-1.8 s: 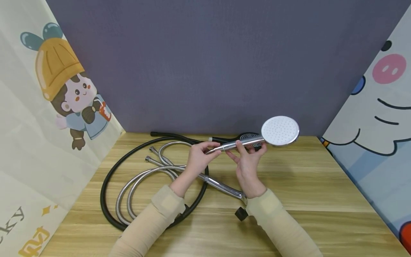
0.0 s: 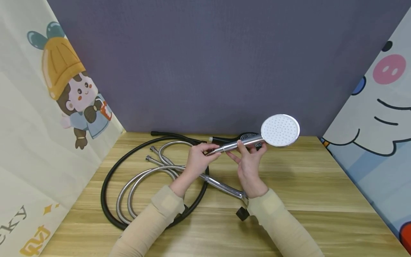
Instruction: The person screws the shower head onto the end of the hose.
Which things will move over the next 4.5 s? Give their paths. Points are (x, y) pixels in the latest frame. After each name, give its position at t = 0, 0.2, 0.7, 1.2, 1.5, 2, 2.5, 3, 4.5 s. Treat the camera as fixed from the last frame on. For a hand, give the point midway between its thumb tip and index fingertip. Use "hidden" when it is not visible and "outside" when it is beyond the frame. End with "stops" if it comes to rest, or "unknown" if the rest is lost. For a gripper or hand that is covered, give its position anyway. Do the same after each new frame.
white-faced chrome shower head: (266, 136) (266, 135) (263, 133) (261, 128) (256, 122) (254, 120) (254, 124) (256, 133) (260, 149)
left hand: (222, 151) (222, 151) (219, 147) (218, 146) (214, 143) (211, 142) (209, 144) (210, 147) (220, 155)
right hand: (252, 139) (252, 139) (251, 137) (257, 136) (257, 133) (270, 130) (275, 132) (279, 138) (280, 149)

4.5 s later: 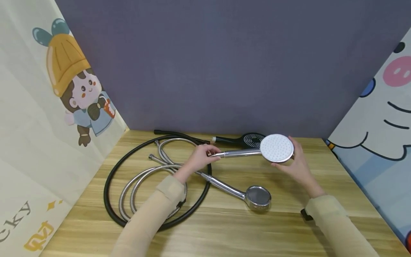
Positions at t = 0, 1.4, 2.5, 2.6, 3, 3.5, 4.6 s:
white-faced chrome shower head: (263, 151) (255, 166) stops
black shower head: (244, 141) (244, 141) (244, 141) (244, 141) (244, 141) (248, 137) (254, 132)
left hand: (222, 156) (218, 166) (215, 154) (215, 150) (216, 140) (219, 138) (222, 141)
right hand: (284, 151) (276, 168) (279, 157) (278, 153) (273, 142) (272, 140) (269, 142)

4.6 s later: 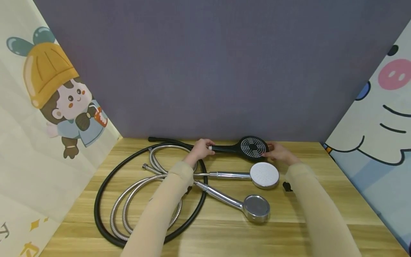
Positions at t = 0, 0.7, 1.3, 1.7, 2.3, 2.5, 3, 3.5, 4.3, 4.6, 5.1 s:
black shower head: (243, 148) (243, 140) (245, 136) (247, 135) (250, 139) (250, 140) (249, 139) (244, 133) (248, 128) (253, 129) (254, 129)
left hand: (217, 149) (214, 142) (212, 142) (212, 144) (218, 154) (219, 161) (223, 166) (222, 164) (226, 160) (231, 160) (234, 162)
right hand: (266, 150) (273, 139) (279, 132) (284, 131) (287, 131) (287, 130) (286, 123) (284, 121) (252, 143) (249, 145) (248, 146)

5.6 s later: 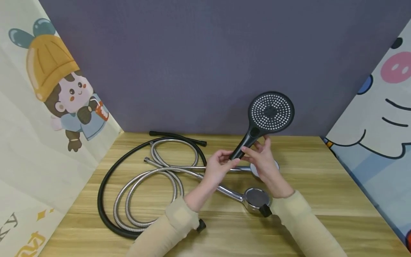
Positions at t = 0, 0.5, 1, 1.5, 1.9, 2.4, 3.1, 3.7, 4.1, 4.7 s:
black shower head: (260, 124) (266, 121) (268, 121) (268, 121) (267, 122) (268, 122) (270, 122) (268, 120) (266, 119) (262, 123)
black hose: (101, 191) (101, 191) (101, 191) (101, 191) (101, 191) (103, 192) (104, 191) (109, 192) stops
left hand: (239, 157) (229, 147) (211, 138) (205, 140) (205, 144) (201, 146) (205, 136) (207, 129) (211, 129) (215, 132)
right hand: (254, 139) (259, 137) (261, 135) (261, 134) (261, 135) (261, 135) (261, 131) (257, 124) (255, 123) (252, 128)

